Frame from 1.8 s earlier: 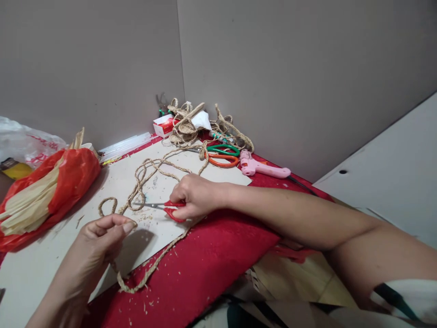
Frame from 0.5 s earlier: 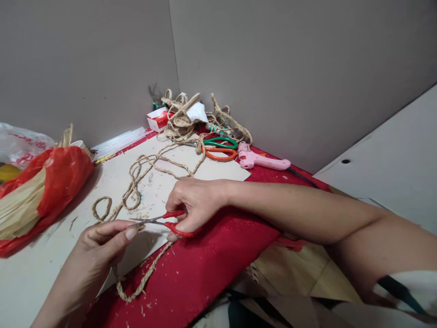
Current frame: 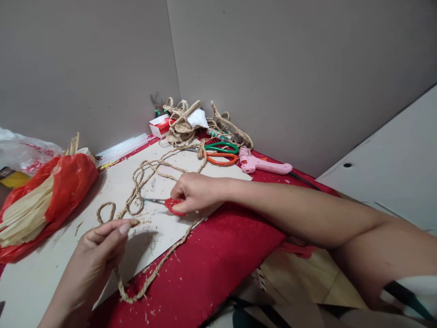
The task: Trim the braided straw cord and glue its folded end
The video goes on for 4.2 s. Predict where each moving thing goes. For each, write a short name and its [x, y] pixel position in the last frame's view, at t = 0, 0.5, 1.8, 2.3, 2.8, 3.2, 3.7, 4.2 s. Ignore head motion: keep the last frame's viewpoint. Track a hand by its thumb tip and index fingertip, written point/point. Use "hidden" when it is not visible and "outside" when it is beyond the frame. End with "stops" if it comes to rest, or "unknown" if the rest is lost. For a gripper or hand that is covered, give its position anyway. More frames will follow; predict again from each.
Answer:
small red-handled scissors: [166, 202] [163, 182] [151, 151] stops
braided straw cord: [133, 196] [128, 201] [126, 205] [134, 194] [130, 186] [122, 186] [120, 187] [108, 208]
left hand: [129, 226]/[132, 228] [93, 215]/[102, 211] [66, 211]/[70, 212] [92, 209]/[100, 201] [67, 203]/[75, 195] outside/[15, 202] outside/[8, 195] outside
right hand: [172, 211]/[189, 205] [166, 192]/[172, 187] [178, 248]/[177, 235] [143, 158]/[146, 153] [154, 225]/[150, 206] [118, 279]/[120, 227] outside/[148, 276] unknown

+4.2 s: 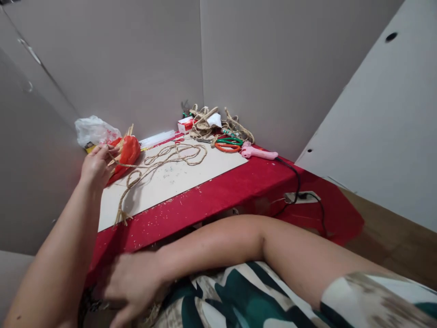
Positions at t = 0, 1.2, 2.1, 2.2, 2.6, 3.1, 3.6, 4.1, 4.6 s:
braided straw cord: [156, 161] [167, 146] [175, 140] [175, 141] [175, 147] [175, 147] [178, 147] stops
left hand: [104, 143]/[106, 141] [170, 153]/[170, 154] [173, 146]/[174, 145] [175, 148]/[175, 149] [175, 151]/[177, 156] [174, 151]/[175, 155] [176, 153]/[175, 153] [176, 153]/[177, 154] [173, 150]/[178, 153]

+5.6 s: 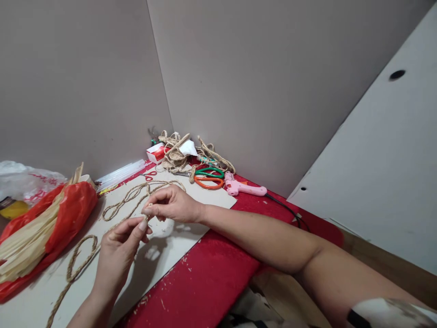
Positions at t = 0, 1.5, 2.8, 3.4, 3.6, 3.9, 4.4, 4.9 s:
braided straw cord: [145, 217] [148, 208] [152, 213] [150, 217] [153, 216] [159, 223] [142, 226] [142, 220]
pink hot glue gun: [240, 187] [240, 187] [255, 145] [163, 192] [160, 196] [165, 199] [171, 225] [165, 219]
right hand: [143, 214]/[146, 215] [160, 204]/[159, 202] [258, 165]/[235, 169] [152, 215]/[160, 211] [152, 223]/[160, 218] [158, 222]/[160, 217] [161, 238]/[173, 230] [161, 235]/[175, 225]

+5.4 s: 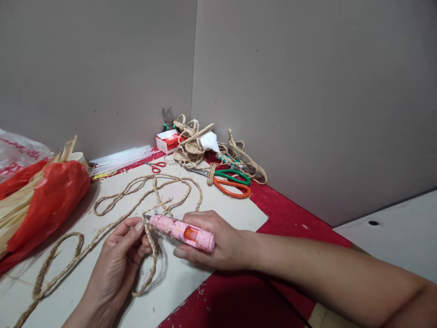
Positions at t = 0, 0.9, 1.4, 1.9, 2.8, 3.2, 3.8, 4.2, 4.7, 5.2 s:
braided straw cord: [147, 228] [146, 228] [145, 230] [145, 230] [174, 244] [174, 251] [174, 253] [174, 243] stops
pink hot glue gun: [182, 232] [182, 233] [183, 236] [183, 235] [187, 206] [182, 212] [183, 211] [188, 208] [187, 212] [193, 211]
left hand: [146, 224]/[144, 223] [147, 226]/[144, 224] [147, 225]/[144, 222] [145, 226]/[143, 222] [174, 249]/[169, 250] [177, 252]/[173, 250] [173, 247]/[176, 243] [180, 249]/[173, 246] [175, 252]/[175, 244] [174, 257]/[181, 250]
right hand: [176, 258]/[195, 245] [175, 258]/[195, 246] [176, 262]/[196, 250] [176, 258]/[197, 247] [180, 234]/[182, 234] [174, 244]/[176, 246] [172, 242]/[176, 240] [174, 240]/[180, 235] [174, 240]/[176, 238] [175, 239]/[181, 238]

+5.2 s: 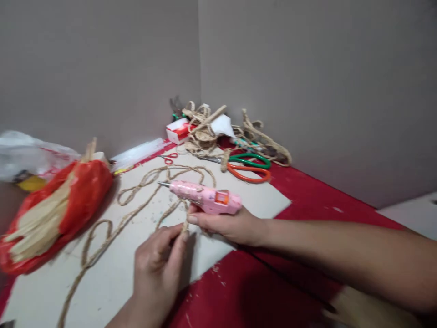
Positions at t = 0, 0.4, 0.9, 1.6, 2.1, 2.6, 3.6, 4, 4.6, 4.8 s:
braided straw cord: [186, 225] [183, 217] [185, 219] [185, 211] [172, 211] [175, 210] [166, 212] stops
pink hot glue gun: [205, 198] [204, 187] [205, 187] [205, 181] [210, 186] [206, 187] [193, 202] stops
left hand: [189, 239]/[195, 233] [184, 234]/[183, 227] [189, 239]/[182, 223] [190, 227]/[187, 225] [169, 215]/[165, 213] [176, 218]/[166, 205] [170, 215]/[160, 197] [170, 215]/[161, 201] [171, 214]/[163, 206] [170, 214]/[163, 206]
right hand: [188, 223]/[194, 222] [187, 209]/[186, 204] [188, 211]/[192, 205] [190, 200]/[190, 197] [191, 202]/[192, 202] [192, 207]/[188, 202] [190, 217]/[205, 217] [189, 218]/[204, 219] [190, 221]/[201, 222] [191, 220]/[205, 223]

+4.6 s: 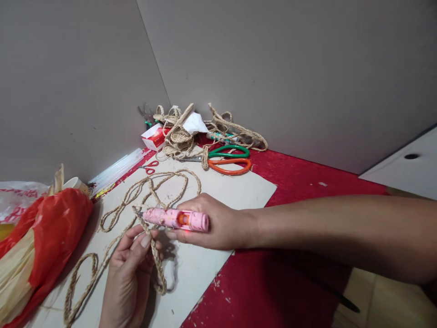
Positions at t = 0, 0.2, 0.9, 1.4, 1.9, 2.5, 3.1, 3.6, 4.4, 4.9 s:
braided straw cord: [148, 233] [148, 234] [145, 233] [144, 234] [140, 236] [139, 235] [138, 235] [140, 240] [136, 233] [137, 240]
pink hot glue gun: [175, 219] [176, 219] [176, 223] [175, 225] [174, 228] [176, 232] [176, 233] [177, 235] [178, 201] [224, 186]
left hand: [152, 236]/[145, 226] [151, 236]/[145, 226] [149, 235]/[143, 225] [145, 235]/[141, 225] [142, 238]/[137, 226] [140, 237]/[135, 226] [137, 237]/[132, 231] [137, 235]/[131, 229] [135, 234]/[130, 227] [136, 239]/[131, 228]
right hand: [172, 240]/[186, 237] [173, 238]/[191, 237] [172, 242]/[195, 237] [173, 245]/[196, 240] [172, 247]/[196, 239] [175, 252]/[197, 244] [175, 253]/[198, 245] [175, 254]/[197, 247] [173, 220]/[190, 218] [231, 202]/[227, 184]

